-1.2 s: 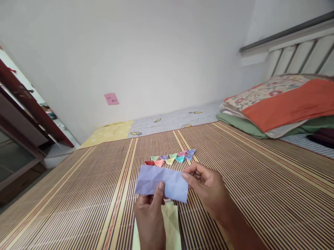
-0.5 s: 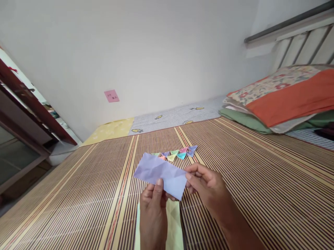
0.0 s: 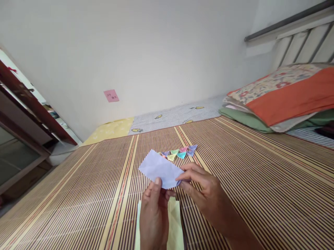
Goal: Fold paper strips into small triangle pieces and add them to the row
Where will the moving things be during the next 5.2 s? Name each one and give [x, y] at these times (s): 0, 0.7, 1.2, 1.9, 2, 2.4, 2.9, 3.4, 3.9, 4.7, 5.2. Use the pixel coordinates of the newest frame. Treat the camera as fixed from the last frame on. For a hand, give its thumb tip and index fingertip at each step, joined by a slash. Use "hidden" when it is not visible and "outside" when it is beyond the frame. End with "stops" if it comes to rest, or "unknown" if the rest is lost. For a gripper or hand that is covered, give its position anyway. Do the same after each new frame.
lavender paper strip: [162, 171] [162, 171] [163, 169] [162, 170] [162, 170] [168, 171] [170, 172] [167, 173] [157, 174] [166, 173] [182, 166]
left hand: [163, 177]/[166, 180] [171, 179]/[170, 180] [165, 177]/[165, 176] [167, 178]/[167, 178] [169, 179]/[169, 177] [174, 179]/[174, 177] [176, 180]/[174, 177] [176, 180]/[175, 180] [167, 178]/[163, 180] [172, 180]/[173, 180] [158, 177]/[167, 187]
right hand: [182, 180]/[177, 185] [180, 176]/[185, 187] [180, 175]/[183, 186] [179, 176]/[183, 186] [180, 175]/[182, 177] [179, 174]/[181, 167] [177, 177]/[180, 165] [175, 180]/[178, 167] [178, 187]/[189, 199] [173, 186]/[176, 189] [189, 171]/[192, 178]

